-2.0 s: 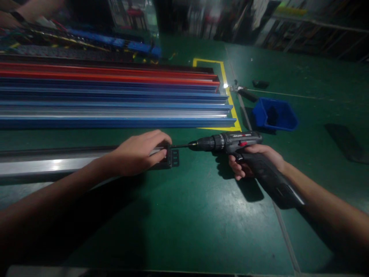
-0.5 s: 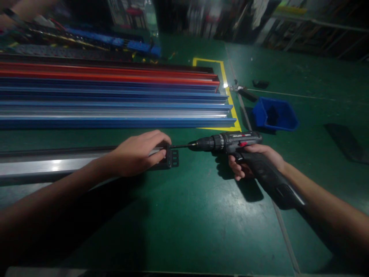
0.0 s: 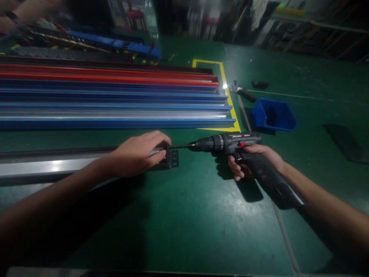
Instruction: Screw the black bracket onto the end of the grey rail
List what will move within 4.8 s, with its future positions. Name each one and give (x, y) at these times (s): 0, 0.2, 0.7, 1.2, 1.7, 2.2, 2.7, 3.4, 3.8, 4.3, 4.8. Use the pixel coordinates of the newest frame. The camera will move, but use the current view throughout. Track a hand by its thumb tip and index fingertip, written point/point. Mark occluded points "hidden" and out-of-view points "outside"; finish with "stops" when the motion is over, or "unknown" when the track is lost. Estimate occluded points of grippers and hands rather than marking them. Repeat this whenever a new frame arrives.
right hand: (246, 147)/(232, 159) (246, 147)/(232, 159) (246, 148)/(232, 159) (246, 147)/(232, 160) (245, 147)/(232, 159) (245, 147)/(232, 159) (246, 148)/(233, 160) (248, 151)/(232, 160) (249, 155)/(228, 162) stops

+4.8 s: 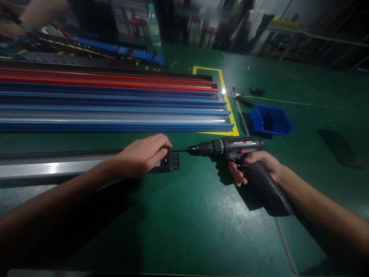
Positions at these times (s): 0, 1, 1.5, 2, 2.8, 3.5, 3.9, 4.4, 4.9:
left hand: (168, 150)/(170, 151) (168, 150)/(170, 149) (167, 150)/(169, 149) (167, 151)/(167, 150) (166, 150)/(163, 152) (161, 153)/(160, 155) stops
right hand: (247, 160)/(235, 167) (247, 162)/(236, 169) (247, 164)/(234, 171) (249, 164)/(231, 168) (246, 156)/(232, 163) (245, 164)/(226, 168) stops

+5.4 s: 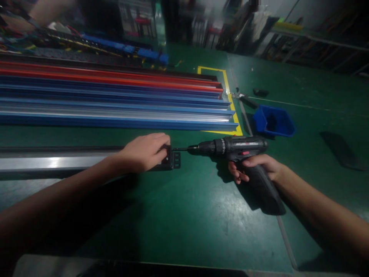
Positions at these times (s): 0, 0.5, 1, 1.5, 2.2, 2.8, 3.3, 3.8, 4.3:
right hand: (245, 163)/(235, 168) (245, 164)/(237, 169) (245, 164)/(236, 169) (246, 161)/(233, 168) (246, 159)/(232, 166) (245, 157)/(233, 165) (244, 156)/(233, 164) stops

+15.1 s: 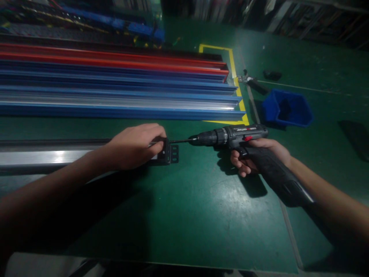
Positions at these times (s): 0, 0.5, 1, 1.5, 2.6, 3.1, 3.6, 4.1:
right hand: (249, 142)/(236, 155) (250, 141)/(236, 155) (250, 141)/(237, 155) (250, 142)/(237, 154) (251, 141)/(237, 156) (252, 145)/(235, 156) (257, 152)/(239, 159) (255, 152)/(235, 158)

